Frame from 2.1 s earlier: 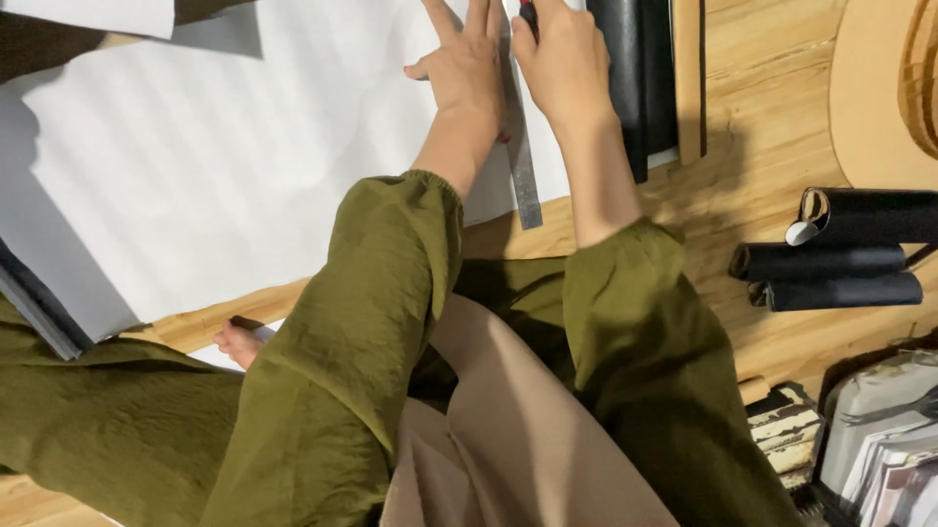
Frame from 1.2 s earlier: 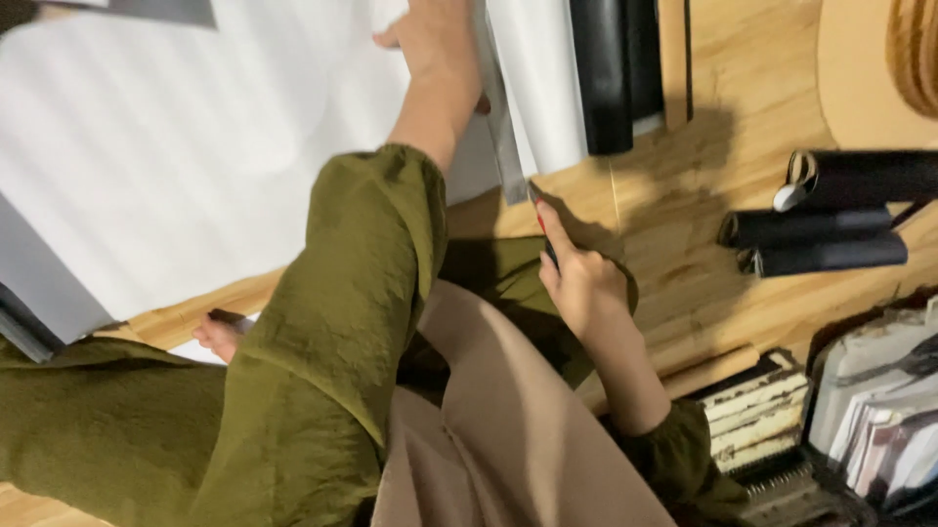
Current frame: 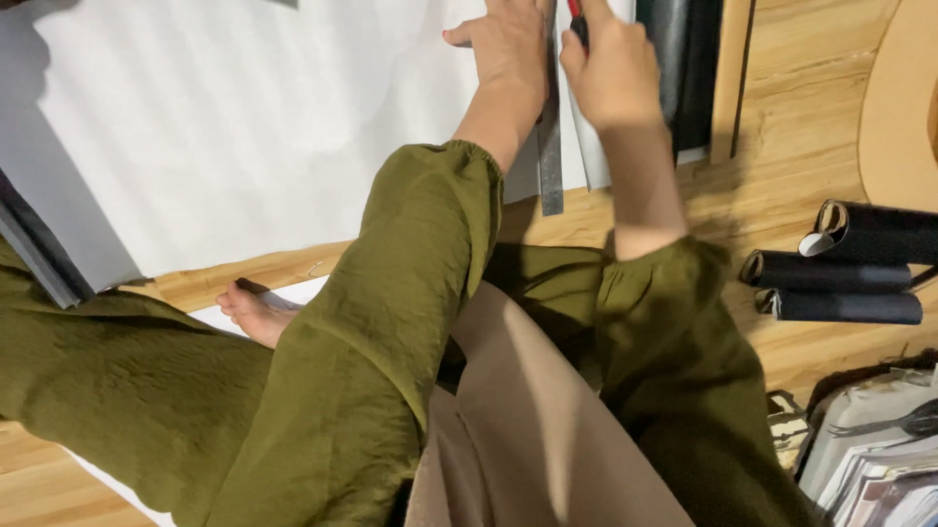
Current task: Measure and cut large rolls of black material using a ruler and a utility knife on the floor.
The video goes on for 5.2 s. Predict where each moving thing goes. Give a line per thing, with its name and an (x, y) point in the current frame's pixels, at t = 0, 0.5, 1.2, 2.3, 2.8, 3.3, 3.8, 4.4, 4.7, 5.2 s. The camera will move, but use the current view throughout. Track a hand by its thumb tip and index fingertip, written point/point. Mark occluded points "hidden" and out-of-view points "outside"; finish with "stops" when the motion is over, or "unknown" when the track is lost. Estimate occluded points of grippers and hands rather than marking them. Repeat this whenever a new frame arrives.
red utility knife: (577, 18) (584, 233) outside (606, 166) outside (580, 179) outside (577, 63) (589, 203) outside
left hand: (499, 66)/outside (524, 104)/outside (528, 99)/outside (538, 116)/outside (525, 102)/outside (530, 107)/outside (505, 59)/outside (503, 62)/outside (504, 79)/outside (520, 87)/outside
right hand: (573, 38)/outside (584, 267)/(591, 214) outside (603, 200)/(609, 137) outside (580, 211)/(586, 153) (584, 34)/outside (572, 107)/(580, 36) (592, 230)/(596, 171) outside

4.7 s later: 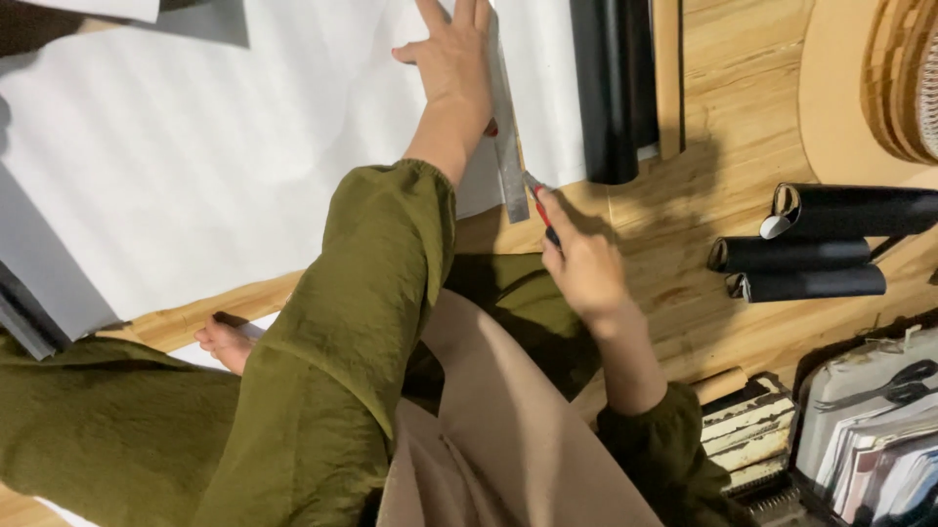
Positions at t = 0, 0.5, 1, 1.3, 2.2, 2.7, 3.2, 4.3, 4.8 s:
red utility knife: (542, 209) outside (523, 156) (502, 33) (504, 14) (540, 210) (655, 235) (677, 285) (677, 285)
large white-backed black sheet: (242, 154) (242, 154) (242, 154) (242, 154) (242, 154) (242, 154) (242, 154) (167, 178) (7, 112)
left hand: (453, 100)/outside (469, 106)/outside (446, 83)/outside (450, 74)/outside (447, 66)/outside (475, 111)/outside (483, 136)/(468, 22) outside unknown
right hand: (547, 234)/(544, 179) (506, 5)/outside (526, 186)/(527, 131) (504, 83)/(510, 14) (501, 55)/outside (544, 244)/(542, 189) (648, 269)/(677, 219) (500, 181)/(532, 169) (507, 173)/(546, 151)

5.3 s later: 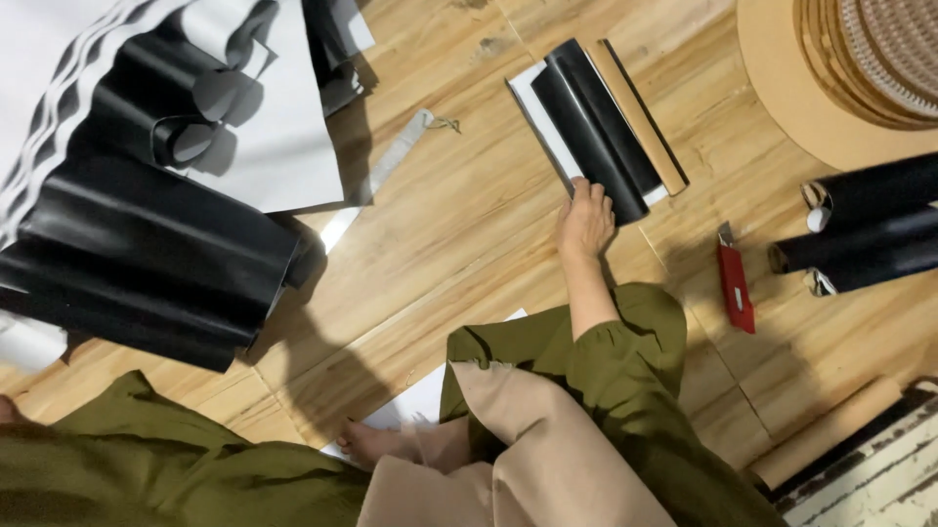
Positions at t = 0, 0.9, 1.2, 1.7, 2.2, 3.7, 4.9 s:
black sheet roll with cardboard core: (598, 132) (451, 250) (452, 247) (461, 238) (460, 229) (440, 232) (505, 193)
curled white-backed black sheet: hidden (425, 272) (423, 271) (432, 260) (434, 254) (422, 261) (430, 259)
left hand: (70, 165)/(59, 158) (405, 298)/(387, 294) (402, 294)/(386, 286) (403, 276)/(390, 271) (408, 272)/(395, 272) (409, 282)/(399, 254) (405, 286)/(400, 253)
right hand: (567, 206)/(575, 184) (506, 239)/(501, 208) (512, 222)/(501, 207) (523, 215)/(521, 188) (509, 218)/(502, 194) (545, 222)/(529, 204) (601, 161)/(586, 124)

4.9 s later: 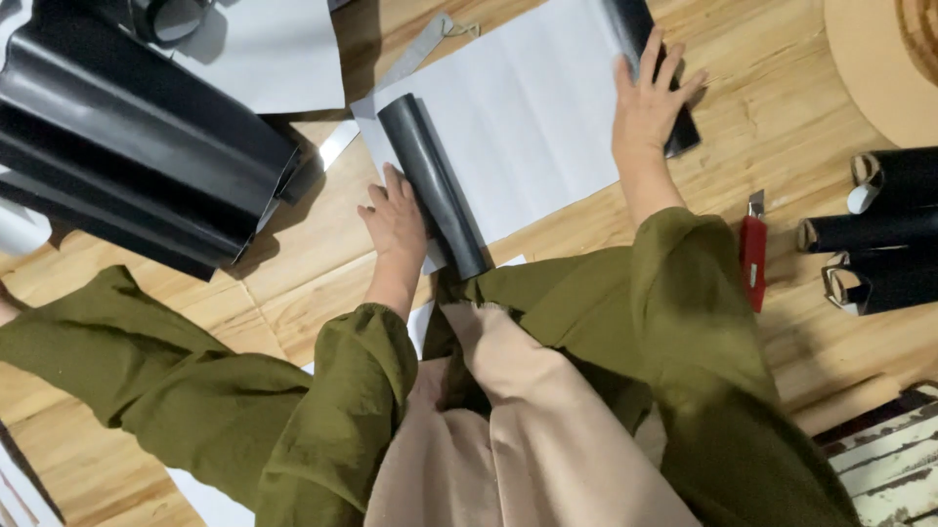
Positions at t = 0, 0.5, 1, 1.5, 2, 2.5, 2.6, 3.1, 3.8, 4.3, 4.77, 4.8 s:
black sheet roll with cardboard core: (520, 124) (586, 101) (586, 114) (677, 92) stops
curled white-backed black sheet: (429, 187) (431, 178) (429, 175) (410, 161) (435, 176) (441, 168) (435, 161) (436, 149) (440, 158) (493, 140) (523, 131) (525, 127)
left hand: (400, 212)/(399, 176) (394, 213)/(397, 168) (413, 230)/(387, 154) (390, 226)/(378, 163) (423, 186)/(426, 191) (432, 202)/(418, 204) (430, 199)/(423, 206) (411, 203)/(407, 202) (384, 195)/(378, 204) (386, 194)/(378, 201) (369, 162)/(364, 177) (380, 154)/(371, 163)
right hand: (633, 99)/(624, 52) (760, 76)/(756, 4) (786, 85)/(830, 36) (419, 237)/(401, 165) (447, 206)/(455, 161) (460, 197)/(450, 159) (446, 209)/(443, 158) (474, 172)/(478, 112) (484, 170)/(462, 138) (581, 129)/(626, 61) (651, 139)/(678, 115) (656, 140)/(676, 110)

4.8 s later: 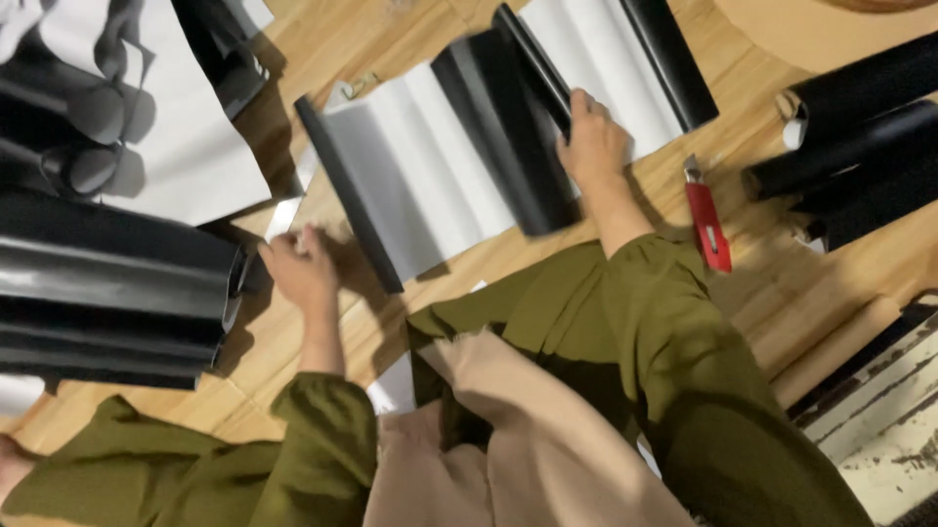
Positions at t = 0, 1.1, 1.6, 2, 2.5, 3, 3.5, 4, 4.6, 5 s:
curled white-backed black sheet: (447, 158) (402, 174) (404, 187) (392, 203) (431, 195) (443, 185) (442, 171) (488, 153) (481, 170) (490, 172)
left hand: (307, 229)/(304, 238) (357, 231)/(310, 213) (349, 267)/(349, 265) (344, 260)/(337, 264) (344, 274)/(334, 277) (332, 288)/(321, 291) (315, 294)/(301, 301) (311, 296)/(300, 303) (293, 302)/(289, 311) (308, 292)/(286, 323)
right hand: (573, 136)/(581, 103) (390, 237)/(394, 215) (346, 306)/(336, 251) (369, 277)/(359, 259) (556, 127)/(541, 66) (563, 128)/(624, 68) (591, 93)/(655, 32) (662, 49)/(714, 2) (592, 108)/(625, 38) (625, 119)/(682, 88)

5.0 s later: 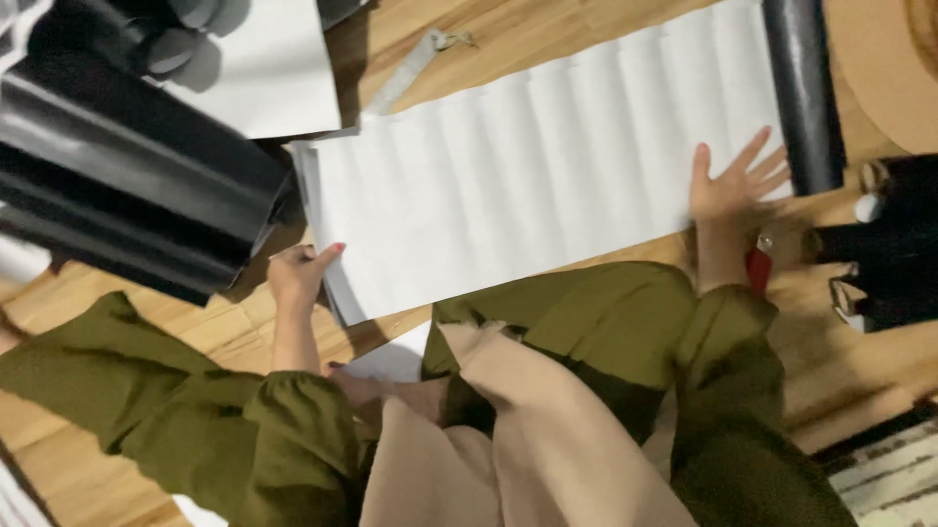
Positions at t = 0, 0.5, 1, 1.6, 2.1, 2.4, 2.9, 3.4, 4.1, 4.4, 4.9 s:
steel ruler: (402, 79) (402, 79) (402, 79) (402, 79) (402, 79) (402, 79) (402, 79) (402, 79) (391, 91) (380, 90) (379, 53)
curled white-backed black sheet: (557, 168) (555, 136) (533, 138) (526, 147) (522, 153) (515, 161) (527, 148) (524, 139) (499, 141) (517, 142) (519, 138)
left hand: (340, 247)/(312, 273) (349, 247)/(337, 271) (342, 247)/(340, 254) (343, 247)/(341, 255) (345, 245)/(344, 255) (348, 246)/(345, 256) (346, 249)/(343, 256) stops
right hand: (703, 148)/(768, 131) (695, 67)/(756, 42) (413, 233)/(399, 187) (408, 238)/(394, 194) (449, 315)/(464, 307) (451, 365)/(486, 364) (421, 324)/(428, 313) (404, 166)/(390, 145) (428, 45)/(417, 33) (455, 43)/(448, 36) (460, 47)/(454, 26)

